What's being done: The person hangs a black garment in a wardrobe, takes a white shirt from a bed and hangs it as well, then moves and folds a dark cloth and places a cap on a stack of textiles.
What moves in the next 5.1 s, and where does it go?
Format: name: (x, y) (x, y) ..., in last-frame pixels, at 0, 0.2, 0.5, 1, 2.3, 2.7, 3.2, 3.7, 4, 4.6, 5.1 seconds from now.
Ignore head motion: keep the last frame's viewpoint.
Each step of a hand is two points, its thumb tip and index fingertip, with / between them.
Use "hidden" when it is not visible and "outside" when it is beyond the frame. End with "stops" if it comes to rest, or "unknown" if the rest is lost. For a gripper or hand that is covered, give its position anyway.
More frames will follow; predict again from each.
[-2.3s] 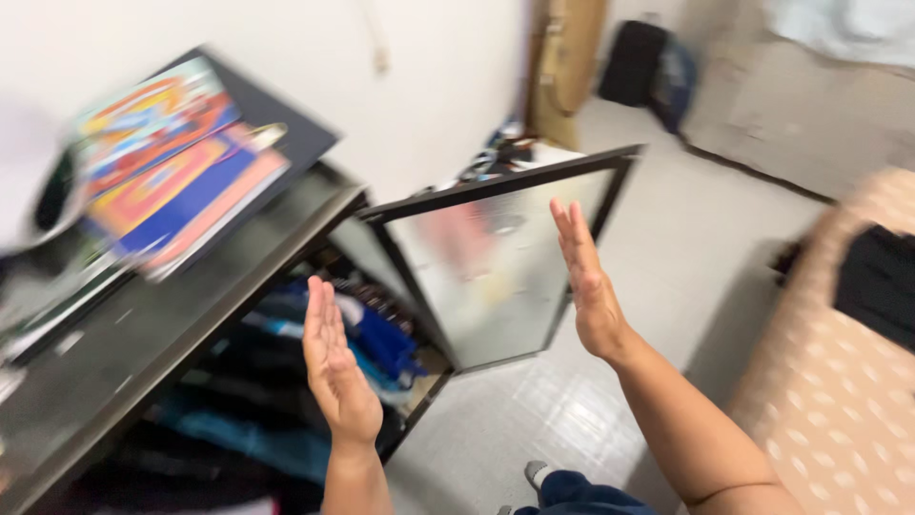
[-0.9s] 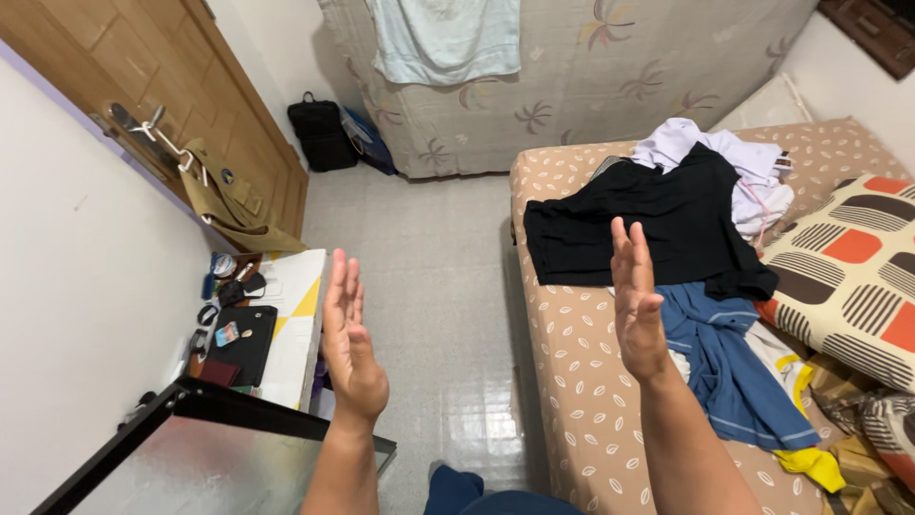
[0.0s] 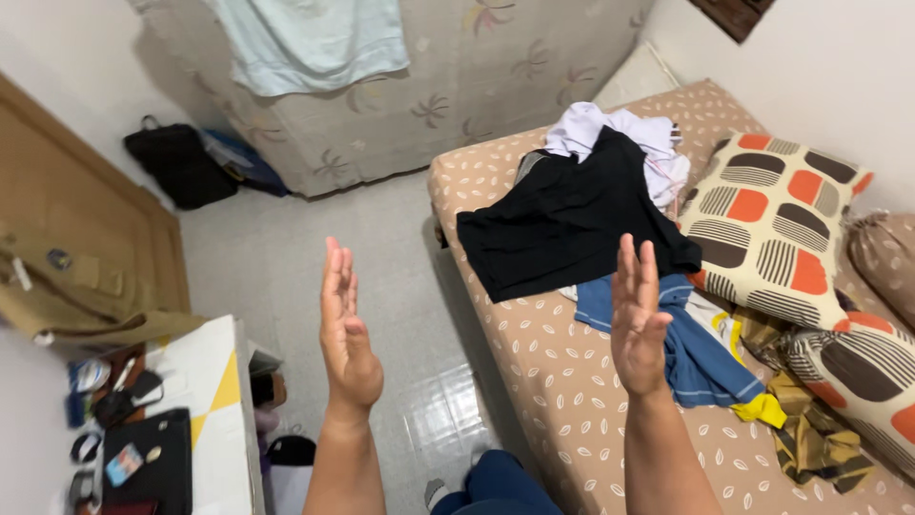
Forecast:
black top on a pink hanger: (575, 222) (575, 222) (575, 222) (575, 222) (585, 257) (576, 264) (577, 259) (584, 238) (587, 215) (583, 205) (505, 228)
left hand: (349, 323)/(332, 250) (387, 264)/(378, 211) (445, 190)/(437, 158) (534, 128)/(531, 112) (589, 130)/(595, 127) (568, 136)/(574, 135) (582, 130)/(589, 126) (588, 123)/(593, 120) (577, 123)/(583, 117) (502, 125)/(496, 104) (362, 194)/(344, 167)
right hand: (673, 317)/(648, 242) (687, 288)/(670, 228) (708, 237)/(696, 201) (752, 210)/(747, 192) (694, 217)/(702, 222) (684, 239)/(687, 242) (689, 236)/(686, 235) (687, 211)/(686, 210) (700, 202)/(700, 198) (699, 184)/(696, 173) (611, 184)/(607, 169)

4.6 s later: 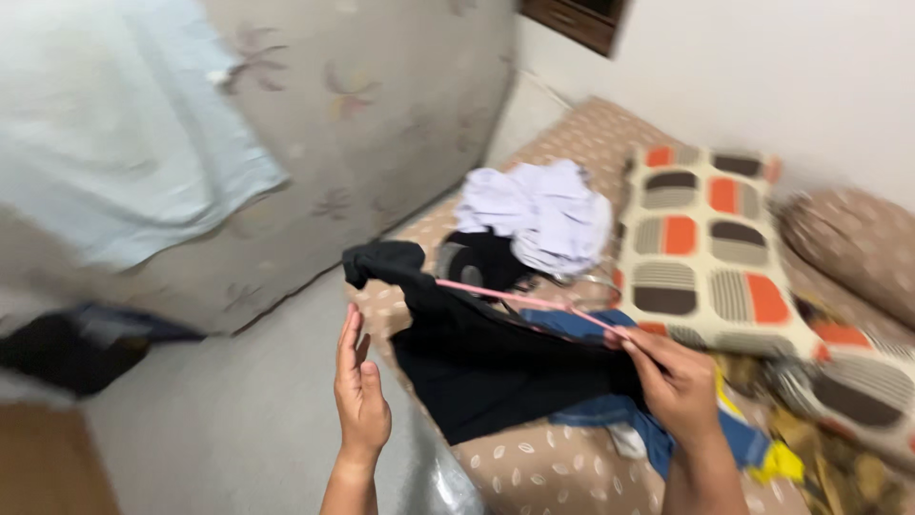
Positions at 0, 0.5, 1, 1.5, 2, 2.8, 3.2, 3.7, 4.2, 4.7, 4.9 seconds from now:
black top on a pink hanger: (508, 360) (414, 461) outside outside outside outside hidden hidden outside outside outside
left hand: (369, 357)/(357, 313) outside outside outside outside unknown
right hand: (631, 342)/(622, 328) (530, 401)/(518, 385) (447, 487)/(427, 477) outside outside unknown

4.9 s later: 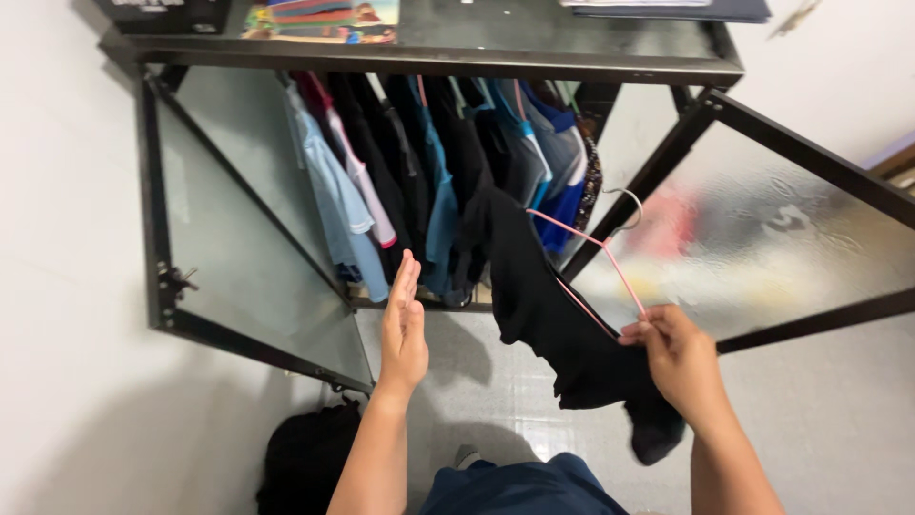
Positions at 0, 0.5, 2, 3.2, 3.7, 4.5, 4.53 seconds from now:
black top on a pink hanger: (572, 326) (523, 323) (473, 196) (472, 138) (450, 170) stops
left hand: (415, 299)/(408, 257) (377, 271)/(373, 230) (317, 125)/(318, 100) (320, 95)/(323, 76) (323, 107)/(325, 89) (328, 147)/(333, 121) (330, 150)/(335, 124)
right hand: (645, 324)/(641, 318) (566, 279)/(565, 272) (476, 112)/(476, 107) (461, 0)/outside (465, 57)/(472, 42) (538, 140)/(538, 119) (542, 142)/(542, 121)

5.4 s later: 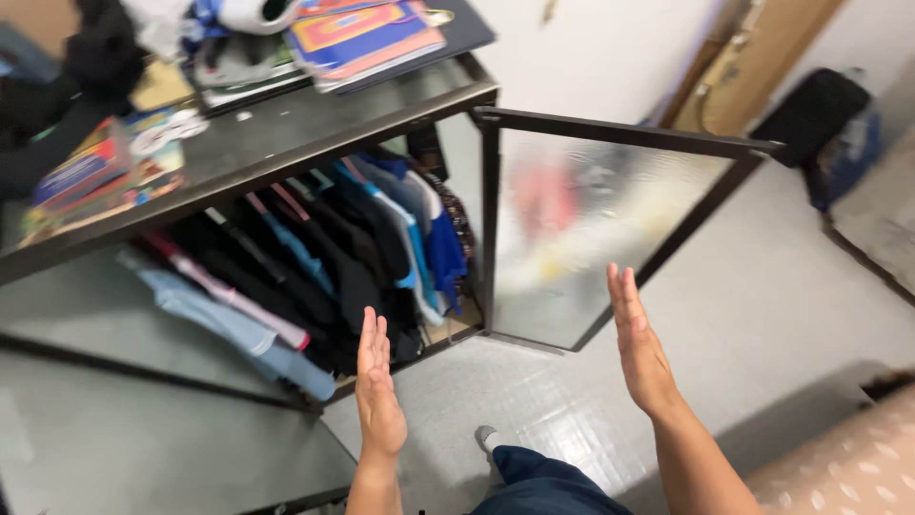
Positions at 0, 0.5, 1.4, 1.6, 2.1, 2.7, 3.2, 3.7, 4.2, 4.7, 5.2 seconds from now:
left hand: (369, 372)/(368, 316) (562, 349)/(555, 295) outside outside outside outside outside outside outside outside outside
right hand: (638, 317)/(629, 269) (873, 426)/(868, 370) outside outside outside outside outside outside outside outside outside

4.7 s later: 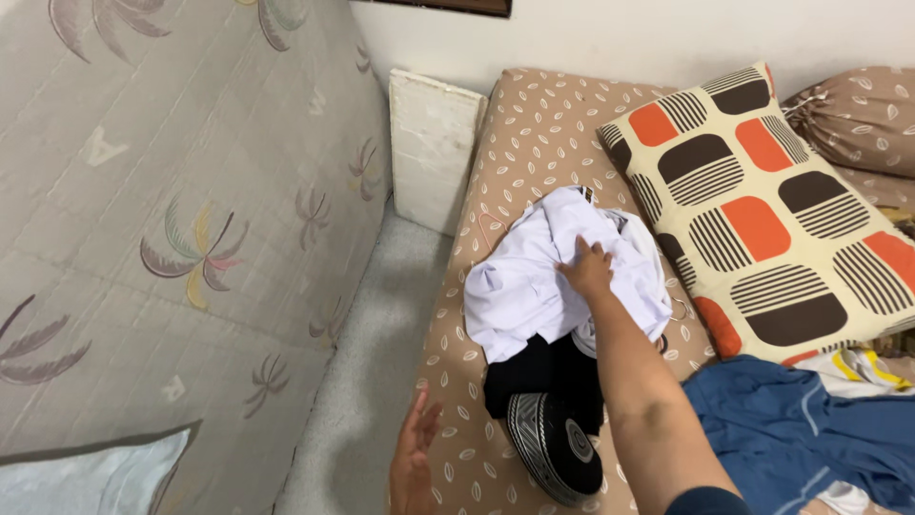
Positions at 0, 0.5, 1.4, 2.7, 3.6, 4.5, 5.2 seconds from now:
white collared shirt: (550, 272) (550, 276) outside outside outside outside outside
left hand: (410, 449)/(421, 396) (431, 447)/(435, 388) outside/(671, 438) outside outside outside outside/(671, 514)
right hand: (559, 268)/(581, 236) (606, 224)/(600, 237) outside outside outside outside outside

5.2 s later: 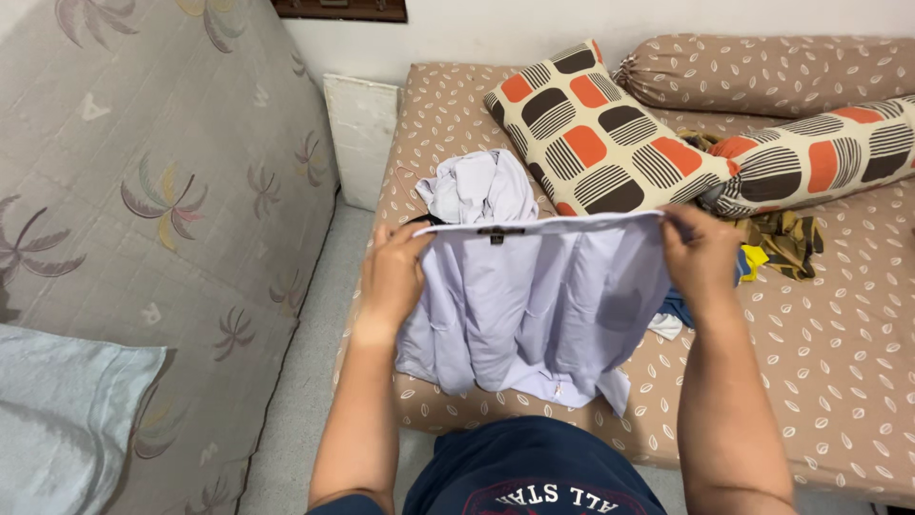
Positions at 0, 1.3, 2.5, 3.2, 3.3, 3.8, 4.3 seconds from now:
white collared shirt: (526, 308) (487, 294) (489, 288) (506, 300) (505, 301) (490, 322) (488, 324)
pink wire hanger: hidden (547, 225) (538, 234) (567, 195) (582, 176) (630, 261) (609, 253)
left hand: (414, 252)/(434, 235) (419, 286)/(436, 267) (418, 265)/(438, 249) (436, 263)/(459, 242) (437, 266)/(461, 246) (438, 277)/(463, 257) (439, 280)/(464, 260)
right hand: (665, 217)/(662, 205) (547, 235)/(546, 229) (543, 246)/(540, 244) (591, 220)/(589, 216) (604, 206)/(602, 200) (599, 223)/(592, 213) (573, 235)/(568, 228)

